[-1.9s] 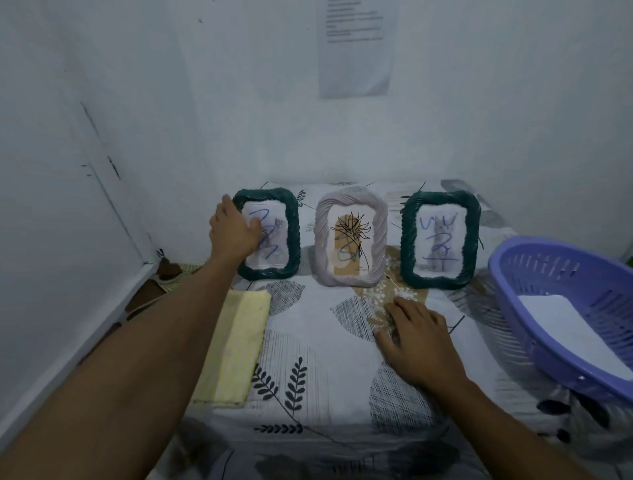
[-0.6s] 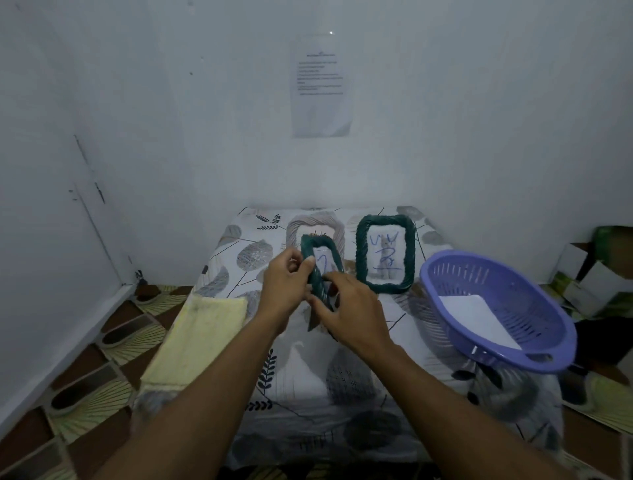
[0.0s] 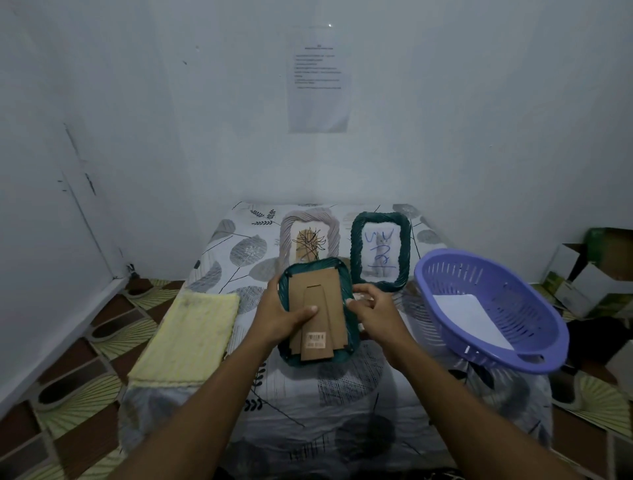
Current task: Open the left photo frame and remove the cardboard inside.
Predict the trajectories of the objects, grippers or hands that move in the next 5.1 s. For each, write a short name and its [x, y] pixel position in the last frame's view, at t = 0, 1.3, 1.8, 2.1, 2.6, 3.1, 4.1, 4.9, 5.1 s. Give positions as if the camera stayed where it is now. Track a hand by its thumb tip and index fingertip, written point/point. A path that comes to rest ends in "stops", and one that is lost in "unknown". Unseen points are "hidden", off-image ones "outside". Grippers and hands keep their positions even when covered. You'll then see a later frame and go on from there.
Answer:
green woven photo frame: [318, 312] [329, 329] [329, 304] [332, 302] [333, 303] [337, 319] [359, 335] stops
brown cardboard backing: [318, 313] [329, 329] [329, 304] [331, 302] [333, 303] [337, 316] [358, 332] stops
left hand: [319, 307]/[293, 274] [295, 286]/[301, 280] [291, 295]/[297, 288] [317, 329]/[299, 280] [307, 330]/[302, 282] [303, 315]/[313, 295] [335, 319]/[333, 314] [357, 326]/[344, 337] [357, 327]/[344, 336]
right hand: [347, 296]/[347, 289] [360, 285]/[352, 301] [353, 298]/[355, 285] [348, 323]/[367, 286] [358, 336]/[366, 287] [371, 322]/[357, 295] [377, 322]/[377, 319] [396, 328]/[387, 318] [399, 332]/[390, 322]

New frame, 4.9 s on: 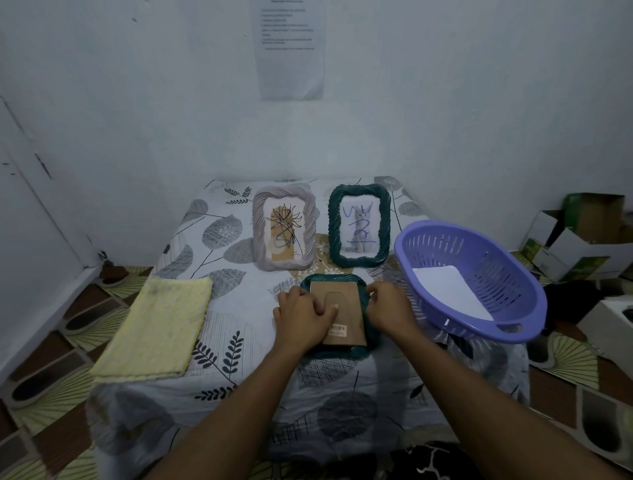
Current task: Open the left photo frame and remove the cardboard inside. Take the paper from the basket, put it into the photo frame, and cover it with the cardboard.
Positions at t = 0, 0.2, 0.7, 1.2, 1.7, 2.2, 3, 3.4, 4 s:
brown cardboard backing: [337, 312] [337, 312] [332, 307] [329, 302] [262, 309] [264, 311] [260, 309] [250, 317] [250, 317]
white picture paper: hidden hidden hidden [337, 316] [337, 316] [337, 316] [337, 316] [332, 309] [330, 302]
left hand: [336, 304]/[322, 316] [336, 306]/[322, 316] [328, 298]/[322, 306] [307, 294]/[304, 284] [238, 304]/[239, 295] [268, 310]/[263, 293] [282, 305]/[279, 295] [325, 306]/[308, 299] [306, 299]/[305, 291]
right hand: [376, 304]/[367, 294] [379, 308]/[370, 298] [366, 300]/[360, 302] [359, 300]/[359, 292] [349, 303]/[349, 296] [347, 306]/[348, 295] [352, 303]/[348, 291] [355, 305]/[357, 297] [359, 300]/[357, 295]

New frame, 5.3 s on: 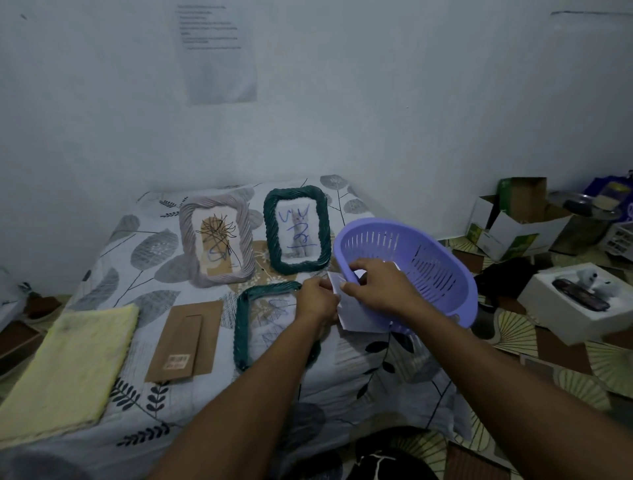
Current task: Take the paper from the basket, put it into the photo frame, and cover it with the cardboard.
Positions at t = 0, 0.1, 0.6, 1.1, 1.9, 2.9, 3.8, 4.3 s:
green woven photo frame: [275, 326] [275, 326] [275, 326] [275, 326] [275, 326] [275, 326] [276, 331] [262, 337]
white picture paper: [396, 270] [396, 270] [392, 294] [387, 296] [398, 279] [282, 286] [281, 332] [264, 332]
left hand: [334, 298]/[336, 292] [330, 299]/[334, 295] [350, 267]/[336, 249] [349, 266]/[335, 248] [349, 266]/[334, 249] [266, 250]/[277, 260] [259, 319]/[251, 305] [241, 316]/[234, 305]
right hand: [340, 282]/[346, 267] [338, 285]/[346, 268] [370, 273]/[376, 266] [364, 280]/[380, 281] [385, 260]/[386, 270] [292, 243]/[280, 260] [294, 313]/[301, 306] [281, 311]/[286, 301]

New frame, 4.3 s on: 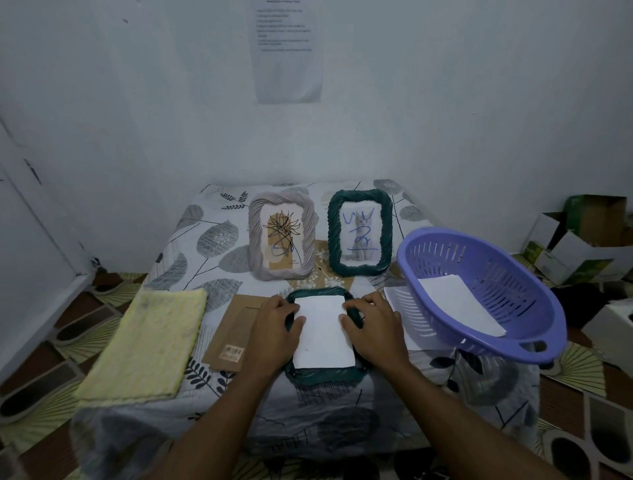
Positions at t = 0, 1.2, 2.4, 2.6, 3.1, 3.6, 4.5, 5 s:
brown cardboard backing: [236, 332] [253, 326] [329, 325] [328, 328] [326, 332] stops
left hand: [304, 313]/[296, 301] [265, 312]/[250, 304] [308, 312]/[304, 297] [306, 315]/[302, 301] [305, 319]/[301, 305] [304, 320]/[299, 315] stops
right hand: [342, 312]/[346, 303] [346, 309]/[347, 303] [357, 309]/[351, 289] [356, 309]/[349, 292] [348, 316]/[344, 299] [344, 315]/[344, 313] [342, 317]/[345, 308] [342, 318]/[342, 305]

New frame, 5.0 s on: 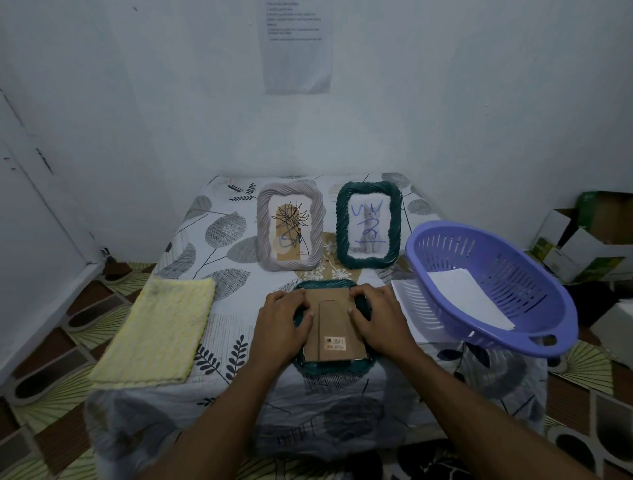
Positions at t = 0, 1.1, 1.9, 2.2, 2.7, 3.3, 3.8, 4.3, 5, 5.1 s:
green woven photo frame: [331, 328] [326, 310] [327, 312] [327, 312] [328, 313] [325, 304] [317, 291] [319, 303] [310, 306] [309, 306]
brown cardboard backing: [331, 325] [326, 308] [327, 308] [327, 308] [328, 307] [326, 292] hidden hidden hidden hidden
white picture paper: hidden hidden hidden hidden hidden hidden [320, 289] [319, 299] [313, 303] [312, 302]
left hand: [311, 310]/[308, 305] [309, 341]/[295, 330] [302, 346]/[294, 328] [303, 346]/[298, 328] [304, 346]/[299, 325] [368, 307]/[335, 286] [314, 281]/[321, 279] [292, 293]/[303, 282] [206, 306]/[188, 290] [212, 309]/[195, 292]
right hand: [349, 309]/[350, 297] [361, 331]/[366, 328] [359, 347]/[361, 333] [358, 347]/[357, 334] [358, 343]/[356, 329] [379, 284]/[368, 279] [368, 274]/[359, 277] [357, 285]/[353, 278] [345, 275]/[342, 268] [344, 274]/[340, 268]

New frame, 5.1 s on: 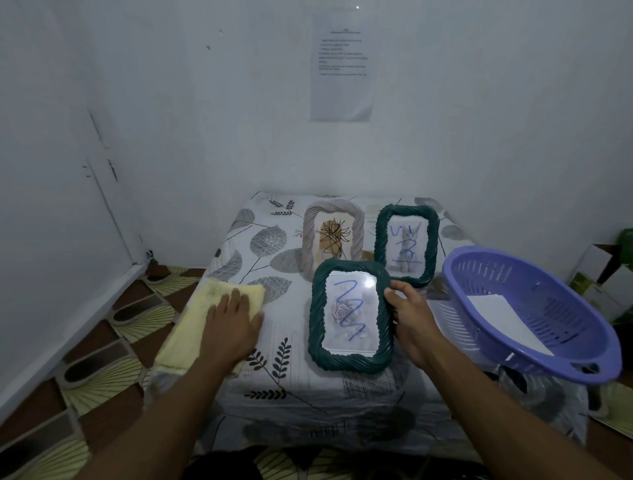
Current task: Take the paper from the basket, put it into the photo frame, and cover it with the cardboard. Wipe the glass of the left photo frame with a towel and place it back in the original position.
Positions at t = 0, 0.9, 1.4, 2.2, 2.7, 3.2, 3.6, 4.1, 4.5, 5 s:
green woven photo frame: [351, 316] [353, 319] [351, 324] [363, 315] [359, 311] [363, 313] [366, 312] [370, 303] [374, 295] [372, 301]
white picture paper: [351, 313] [352, 317] [356, 325] [365, 311] [364, 308] [366, 308] [369, 309] [371, 297] [374, 292] [375, 299]
yellow towel: [210, 327] [241, 341] [259, 335] [281, 347] [282, 341] [288, 341] [287, 344] [296, 342] stops
left hand: [259, 312]/[244, 295] [257, 306]/[251, 298] [332, 302]/[353, 298] [380, 351]/[362, 296] [376, 323]/[360, 271] [369, 325]/[375, 289] [355, 310]/[359, 273] [376, 333]/[389, 301] [363, 332]/[376, 300] [369, 323]/[371, 283]
right hand: [384, 288]/[381, 283] [383, 288]/[380, 285] [380, 293]/[377, 290] [397, 286]/[392, 283] [393, 286]/[388, 284] [397, 287]/[390, 283] [400, 287]/[394, 283] [407, 279]/[401, 275] [413, 272]/[408, 268] [407, 275]/[401, 272]

